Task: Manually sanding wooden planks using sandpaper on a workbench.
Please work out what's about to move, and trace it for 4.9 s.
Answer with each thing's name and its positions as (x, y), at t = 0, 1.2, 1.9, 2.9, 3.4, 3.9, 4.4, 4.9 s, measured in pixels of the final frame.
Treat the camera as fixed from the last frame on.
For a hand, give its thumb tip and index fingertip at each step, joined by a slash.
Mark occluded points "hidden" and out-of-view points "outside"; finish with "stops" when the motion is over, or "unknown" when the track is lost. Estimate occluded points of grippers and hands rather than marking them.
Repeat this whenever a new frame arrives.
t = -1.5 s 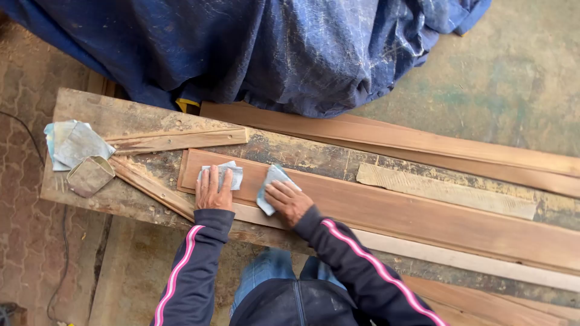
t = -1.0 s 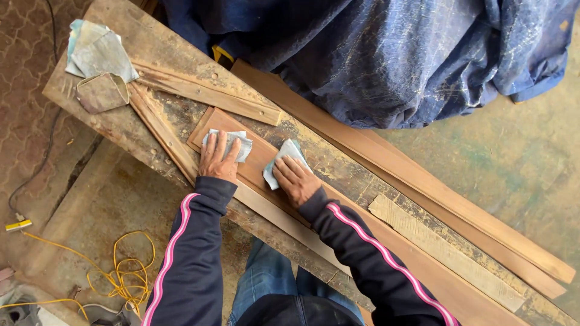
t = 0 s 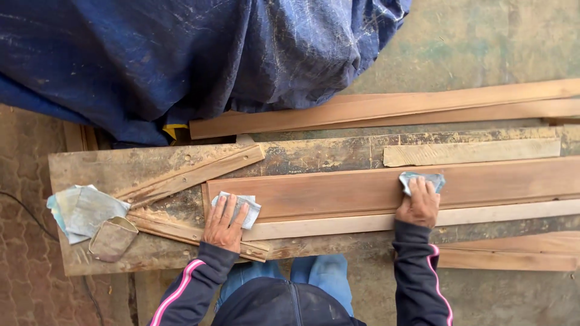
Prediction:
folded grey-white sandpaper: (237, 210) (234, 212) (233, 211) (217, 207) (216, 209) (217, 207) (278, 202) (265, 197)
folded blue-green sandpaper: (421, 183) (352, 178) (282, 189) (337, 191) (352, 198) (358, 192) (411, 193) (411, 193)
left hand: (239, 228)/(246, 206) (237, 227)/(244, 207) (235, 228)/(243, 207) (220, 222)/(227, 201) (217, 225)/(226, 205) (217, 225)/(226, 204) (281, 217)/(287, 199) (267, 208)/(274, 192)
right hand: (403, 196)/(401, 180) (343, 189)/(347, 173) (289, 199)/(284, 184) (331, 203)/(332, 185) (343, 208)/(346, 191) (348, 203)/(351, 185) (400, 200)/(402, 187) (398, 197)/(402, 186)

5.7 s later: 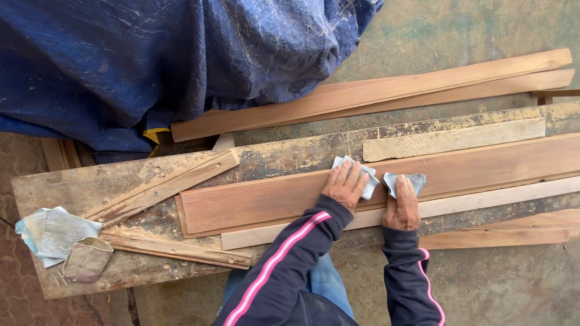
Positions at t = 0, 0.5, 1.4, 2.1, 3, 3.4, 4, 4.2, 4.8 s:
folded grey-white sandpaper: (355, 177) (266, 211) (400, 175) (267, 202) (202, 223) stops
folded blue-green sandpaper: (404, 185) (371, 171) (471, 161) (351, 197) (382, 193) (326, 189) (377, 185) (300, 187) (266, 205)
left hand: (354, 192)/(362, 175) (266, 228)/(275, 206) (393, 189)/(408, 173) (265, 220)/(272, 198) (205, 239)/(210, 219) stops
right hand: (393, 194)/(398, 179) (373, 184)/(365, 169) (455, 172)/(462, 156) (360, 211)/(357, 191) (364, 197)/(368, 187) (323, 203)/(319, 187) (358, 196)/(359, 179) (292, 202)/(294, 182) (263, 221)/(259, 204)

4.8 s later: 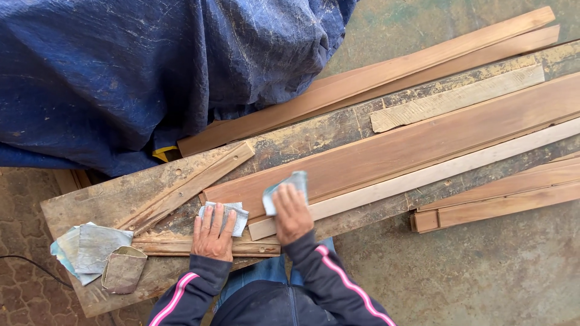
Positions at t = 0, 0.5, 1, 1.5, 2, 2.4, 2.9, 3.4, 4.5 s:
folded grey-white sandpaper: (225, 218) (224, 218) (223, 217) (226, 216) (239, 206) stops
folded blue-green sandpaper: (285, 192) (317, 190) (360, 169) (425, 148) (340, 176) (285, 194) (283, 198) (292, 192) (322, 186)
left hand: (231, 234)/(233, 213) (230, 236)/(233, 213) (230, 233)/(232, 211) (232, 231)/(233, 210) (255, 209)/(239, 196) (259, 208)/(243, 195) (260, 207)/(245, 195) (258, 208)/(245, 193) (256, 210)/(243, 194)
right hand: (283, 208)/(277, 191) (314, 204)/(312, 188) (351, 179)/(354, 163) (419, 163)/(415, 147) (358, 187)/(335, 185) (305, 202)/(282, 203) (302, 206)/(278, 210) (304, 205)/(287, 205) (336, 197)/(320, 186)

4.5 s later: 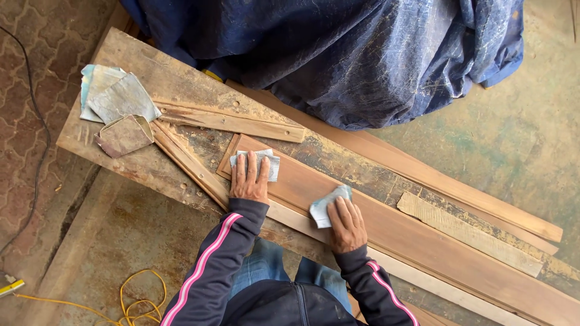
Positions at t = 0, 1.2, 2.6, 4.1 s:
folded grey-white sandpaper: (256, 166) (254, 166) (320, 207) (276, 200)
folded blue-green sandpaper: (331, 206) (392, 237) (429, 249) (362, 204)
left hand: (262, 178)/(266, 159) (258, 180)/(264, 163) (323, 216)/(325, 202) (288, 209)/(276, 194)
right hand: (333, 223)/(331, 204) (380, 246)/(384, 230) (427, 262)/(423, 248) (358, 217)/(348, 200)

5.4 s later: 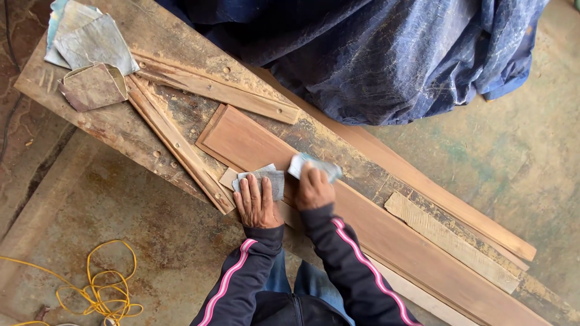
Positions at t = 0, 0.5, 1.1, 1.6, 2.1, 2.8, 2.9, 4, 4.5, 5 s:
folded grey-white sandpaper: (260, 183) (259, 182) (251, 183) (238, 166) (230, 154) stops
folded blue-green sandpaper: (314, 168) (368, 207) (309, 171) (379, 222) (307, 182) (322, 198) (364, 238) (292, 179) (267, 160) (323, 203)
left hand: (272, 196)/(264, 177) (272, 198)/(264, 178) (257, 196)/(255, 177) (245, 181)/(242, 161) (236, 169)/(237, 150) stops
right hand: (305, 183)/(305, 163) (361, 220)/(362, 203) (300, 189)/(298, 167) (371, 233)/(371, 216) (300, 198)/(298, 175) (318, 218)/(316, 194) (358, 248)/(358, 232) (289, 198)/(283, 174) (261, 179)/(256, 160) (314, 214)/(311, 198)

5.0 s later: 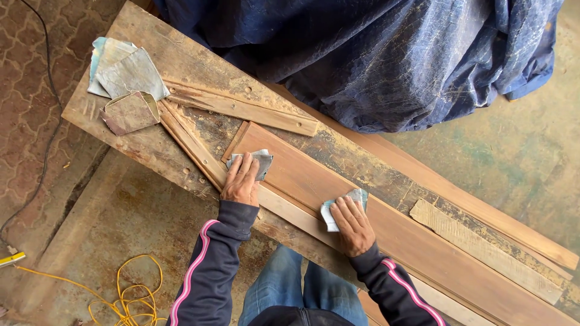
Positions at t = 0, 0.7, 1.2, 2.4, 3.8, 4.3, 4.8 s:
folded grey-white sandpaper: (251, 165) (252, 165) (364, 223) (352, 202) (313, 185) (315, 184) (318, 188)
folded blue-green sandpaper: (344, 209) (299, 189) (419, 256) (475, 280) (403, 258) (427, 273) (491, 303)
left hand: (256, 180)/(255, 159) (257, 182)/(257, 161) (362, 236)/(369, 219) (351, 209)/(360, 200) (321, 197)/(320, 179) (323, 197)/(320, 179) (324, 202)/(323, 185)
right hand: (336, 221)/(332, 204) (298, 205)/(285, 184) (412, 269)/(409, 250) (465, 292)/(467, 275) (401, 277)/(399, 258) (426, 292)/(426, 271) (479, 316)/(491, 297)

